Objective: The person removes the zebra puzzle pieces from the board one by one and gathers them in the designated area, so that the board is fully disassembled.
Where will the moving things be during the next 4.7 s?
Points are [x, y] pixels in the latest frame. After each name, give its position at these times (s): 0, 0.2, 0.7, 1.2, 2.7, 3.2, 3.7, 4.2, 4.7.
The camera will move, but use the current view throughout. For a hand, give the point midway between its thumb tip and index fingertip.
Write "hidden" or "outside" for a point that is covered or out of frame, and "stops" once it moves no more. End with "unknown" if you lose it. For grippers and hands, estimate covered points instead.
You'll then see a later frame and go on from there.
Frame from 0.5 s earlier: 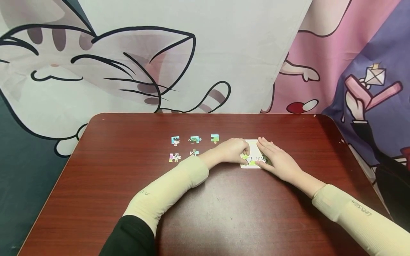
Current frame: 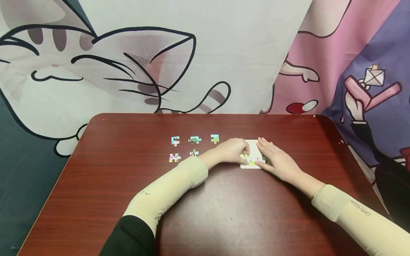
green corner puzzle piece: [245, 160] [245, 160] [245, 162] [217, 164] [173, 178] [173, 179] [173, 175] stops
left hand: [247, 161] [247, 158] [245, 154] [217, 158] [173, 171] [173, 172] [173, 168] [191, 164] [217, 156]

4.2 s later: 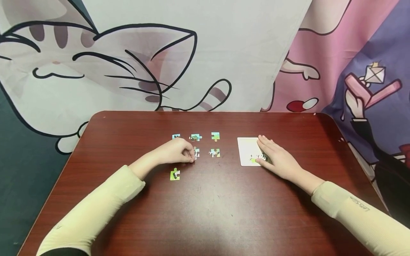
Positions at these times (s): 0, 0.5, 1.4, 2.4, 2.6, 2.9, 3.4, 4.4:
left hand: [192, 161] [217, 154] [252, 156] stops

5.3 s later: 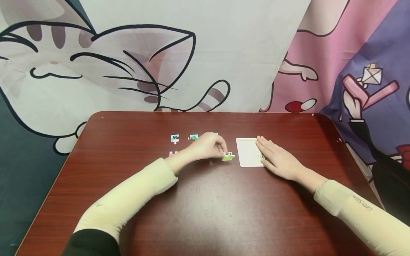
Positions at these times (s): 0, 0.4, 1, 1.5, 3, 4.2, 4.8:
zebra legs edge puzzle piece: [227, 156] [206, 167] [197, 176] stops
left hand: [225, 155] [202, 167] [191, 174] [191, 174] [200, 167] [243, 151] [254, 148]

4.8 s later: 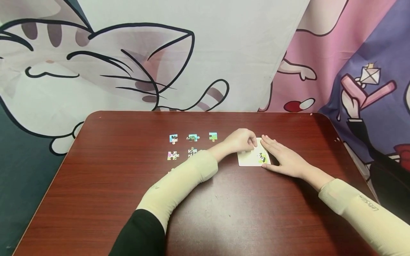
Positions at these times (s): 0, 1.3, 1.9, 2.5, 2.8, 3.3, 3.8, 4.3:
zebra tail corner puzzle piece: [263, 158] [263, 158] [263, 158] [259, 158] [249, 160] [228, 164] [216, 175] [215, 176]
left hand: [253, 148] [260, 156] [261, 155] [259, 154] [249, 156] [228, 160] [217, 169] [214, 170]

